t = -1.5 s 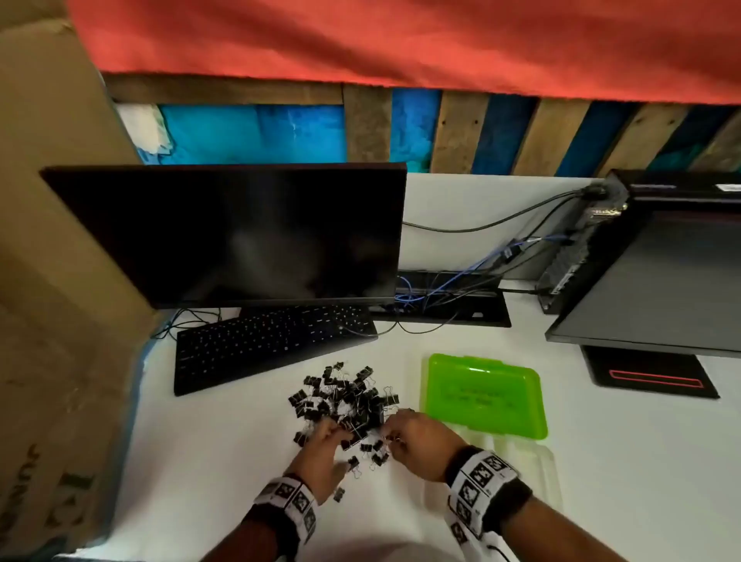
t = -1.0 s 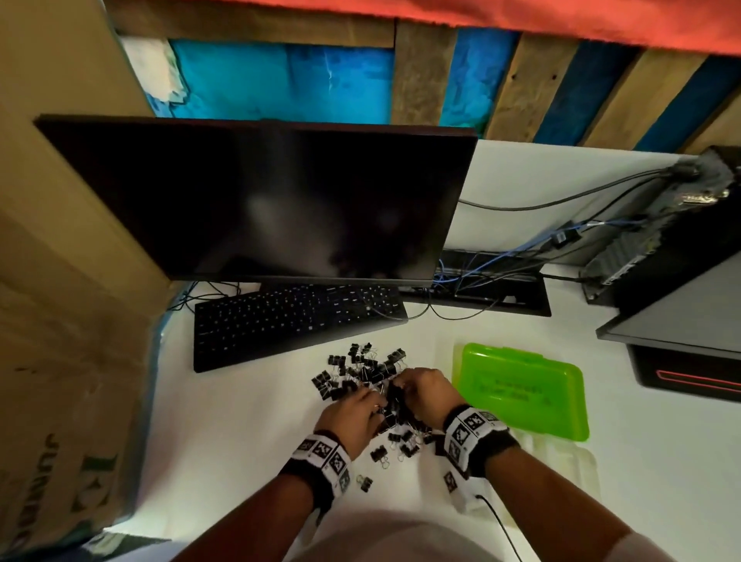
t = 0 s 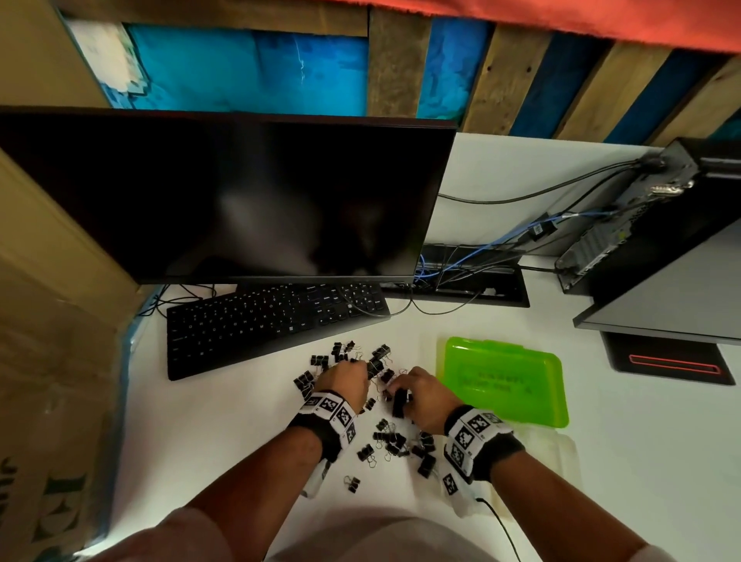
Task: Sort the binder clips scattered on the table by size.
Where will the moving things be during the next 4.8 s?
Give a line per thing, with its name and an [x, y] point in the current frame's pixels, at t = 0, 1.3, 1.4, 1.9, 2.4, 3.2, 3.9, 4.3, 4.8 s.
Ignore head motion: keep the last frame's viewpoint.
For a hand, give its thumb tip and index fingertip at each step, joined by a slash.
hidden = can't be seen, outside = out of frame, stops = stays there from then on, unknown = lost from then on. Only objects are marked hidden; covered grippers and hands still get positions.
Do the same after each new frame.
large black binder clip: hidden hidden [253, 458] [233, 501] [209, 514] stops
large black binder clip: hidden [287, 419] [246, 443] [217, 469] [202, 450] stops
large black binder clip: [399, 402] [303, 451] [264, 485] [227, 502] [206, 482] stops
large black binder clip: hidden hidden hidden hidden hidden [307, 458] [257, 460] hidden hidden
left hand: [361, 377]/[362, 381] [277, 421]/[276, 423] [241, 448]/[239, 448] [222, 484]/[212, 459] [332, 436]/[337, 413] [288, 453]/[297, 448] [250, 463]/[268, 432] [334, 408]/[338, 388] [311, 401]/[319, 399]
right hand: [402, 405]/[390, 392] [335, 406]/[320, 402] [297, 432]/[284, 427] [275, 451]/[256, 452] [353, 374]/[344, 378] [318, 429]/[300, 400] [376, 387]/[359, 366] [408, 371]/[391, 349] [391, 357]/[370, 352]

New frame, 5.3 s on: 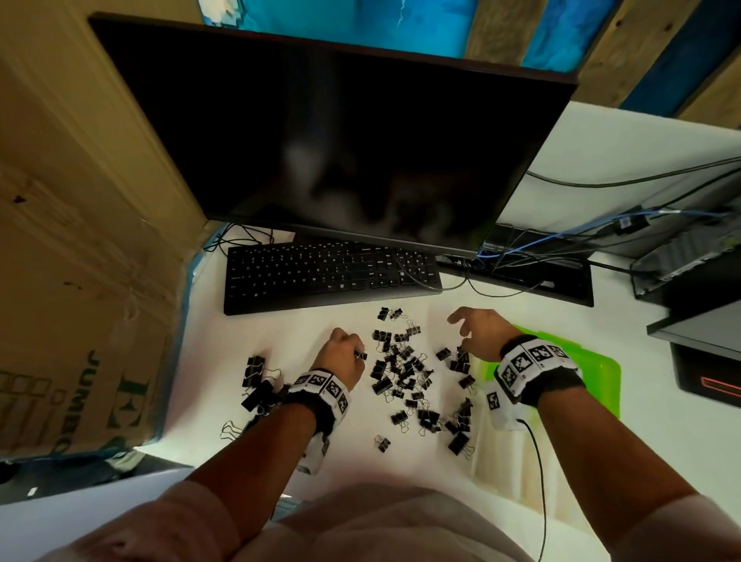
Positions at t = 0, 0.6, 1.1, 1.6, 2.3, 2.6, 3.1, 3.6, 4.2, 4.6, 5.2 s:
medium black binder clip: hidden hidden [450, 347] [388, 377] [346, 444] [350, 434] stops
medium black binder clip: [361, 356] hidden hidden [355, 386] [321, 448] [326, 448] [331, 443] stops
left hand: [358, 358]/[363, 351] [360, 350]/[384, 332] [375, 338]/[379, 342] [358, 363]/[362, 367] [320, 440]/[325, 422] [333, 449]/[338, 419] [326, 484]/[330, 441] [340, 476]/[336, 435] [392, 391]/[392, 384] [386, 392]/[385, 374] [354, 383]/[354, 370]
right hand: [468, 340]/[452, 321] [462, 363]/[463, 361] [462, 349]/[456, 347] [400, 376]/[394, 373] [356, 436]/[336, 438] [393, 457]/[379, 449] [429, 421]/[411, 413] [437, 422]/[421, 423] [481, 391]/[469, 375] [461, 401]/[446, 392] [410, 398]/[397, 392]

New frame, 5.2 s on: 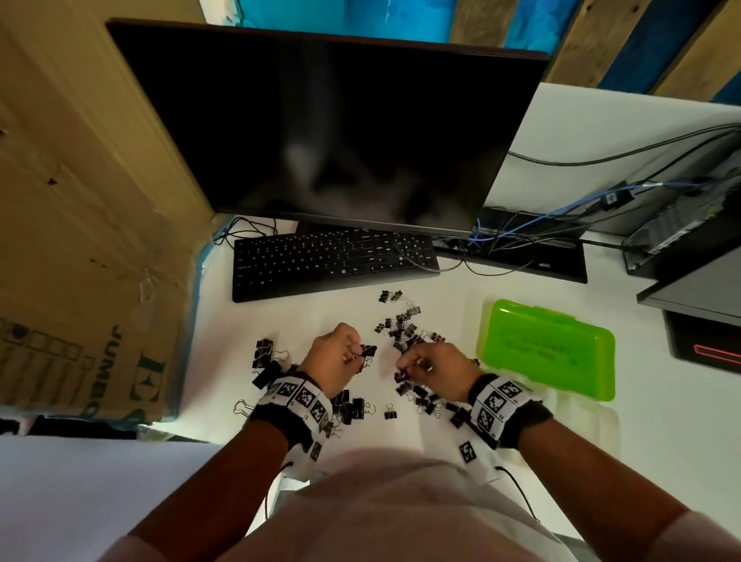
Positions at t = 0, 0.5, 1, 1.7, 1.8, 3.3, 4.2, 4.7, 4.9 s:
medium black binder clip: [368, 351] [352, 447] [331, 446] stops
medium black binder clip: hidden hidden hidden hidden hidden hidden [457, 424] [379, 428] [358, 423]
left hand: [359, 358]/[357, 344] [343, 454]/[346, 437] [323, 441]/[328, 415] [322, 436]/[319, 420] [316, 438]/[312, 424] [382, 425]/[384, 374] [401, 395]/[404, 374] [325, 376]/[359, 351] [316, 393]/[346, 368]
right hand: [411, 368]/[399, 364] [384, 434]/[372, 414] [385, 408]/[371, 405] [396, 395]/[378, 399] [403, 395]/[386, 396] [405, 420]/[397, 416] [466, 433]/[469, 415] [384, 423]/[378, 422] [364, 419]/[357, 417]

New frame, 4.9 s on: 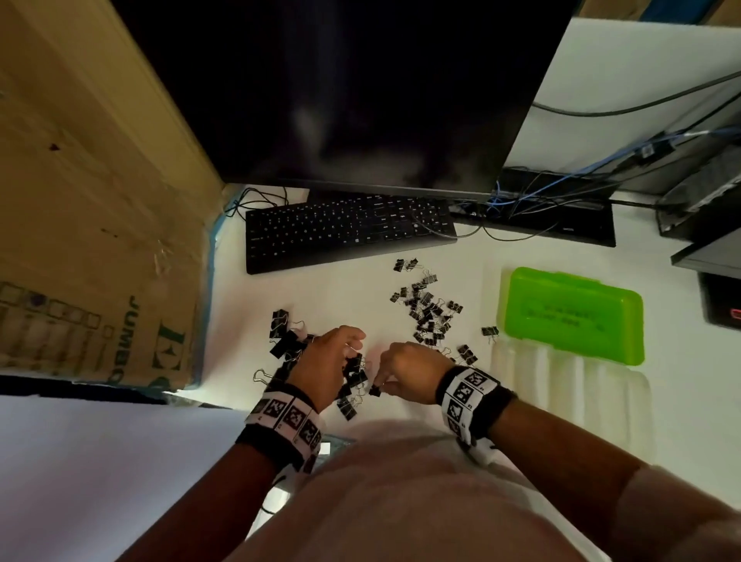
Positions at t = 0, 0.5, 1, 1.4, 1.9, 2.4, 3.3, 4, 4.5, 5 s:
left hand: [333, 362]/[362, 337] [344, 408]/[342, 373] [349, 421]/[326, 376] [356, 423]/[340, 351] [351, 406]/[329, 330] [353, 423]/[344, 332] [363, 427]/[354, 339] [422, 354]/[425, 347] [404, 318]/[403, 313] [413, 287]/[429, 273]
right hand: [381, 386]/[374, 385] [386, 387]/[378, 385] [437, 349]/[407, 341] [486, 364]/[470, 352] [486, 362]/[467, 341] [447, 348]/[454, 350] [405, 361]/[382, 350] [453, 370]/[443, 377] [462, 323]/[456, 307] [452, 291]/[436, 257]

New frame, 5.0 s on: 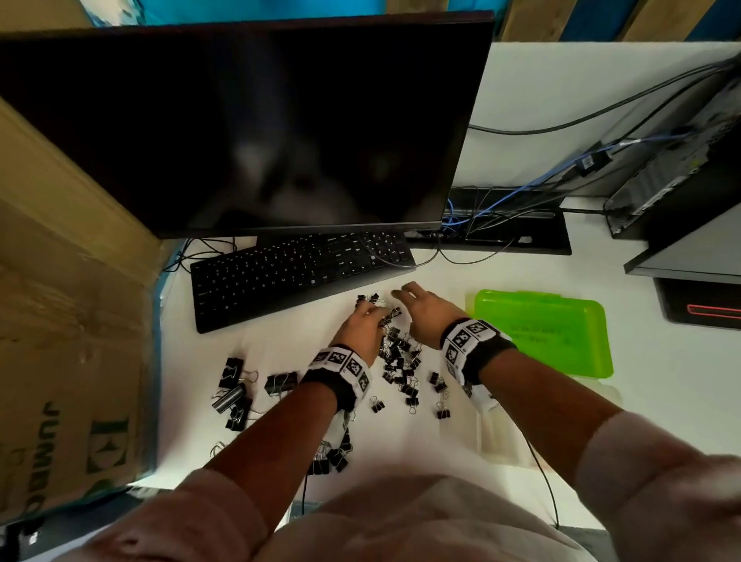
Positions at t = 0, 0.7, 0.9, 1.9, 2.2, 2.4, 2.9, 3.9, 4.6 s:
left hand: [376, 327]/[390, 309] [366, 333]/[384, 321] [371, 329]/[387, 321] [403, 436]/[405, 414] [373, 438]/[402, 396] [378, 443]/[396, 398] [393, 441]/[402, 428] [399, 414]/[410, 400] [379, 408]/[400, 401]
right hand: [416, 326]/[396, 291] [421, 323]/[411, 319] [426, 331]/[418, 324] [419, 448]/[413, 409] [419, 446]/[410, 414] [408, 431]/[400, 410] [430, 418]/[424, 418] [462, 390]/[434, 396] [459, 360]/[432, 351]

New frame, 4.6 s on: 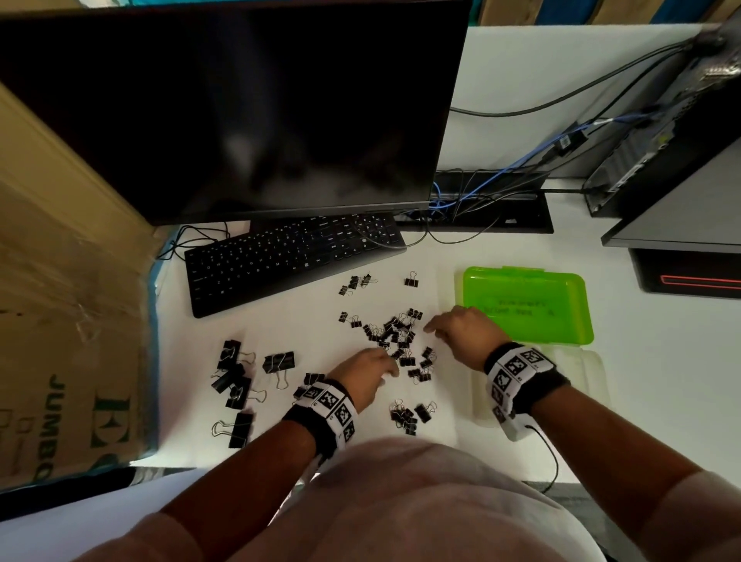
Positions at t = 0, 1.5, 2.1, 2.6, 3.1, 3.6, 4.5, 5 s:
left hand: [374, 381]/[395, 374] [408, 357]/[412, 358] [397, 399]/[404, 383] [375, 376]/[381, 351] [370, 337]/[403, 310] [390, 331]/[398, 327] [383, 390]/[383, 387] [391, 405]/[409, 383]
right hand: [449, 333]/[423, 326] [437, 312]/[418, 310] [439, 319]/[424, 313] [429, 378]/[423, 383] [435, 316]/[422, 311] [418, 292]/[409, 285] [391, 284]/[383, 285] [442, 390]/[446, 395]

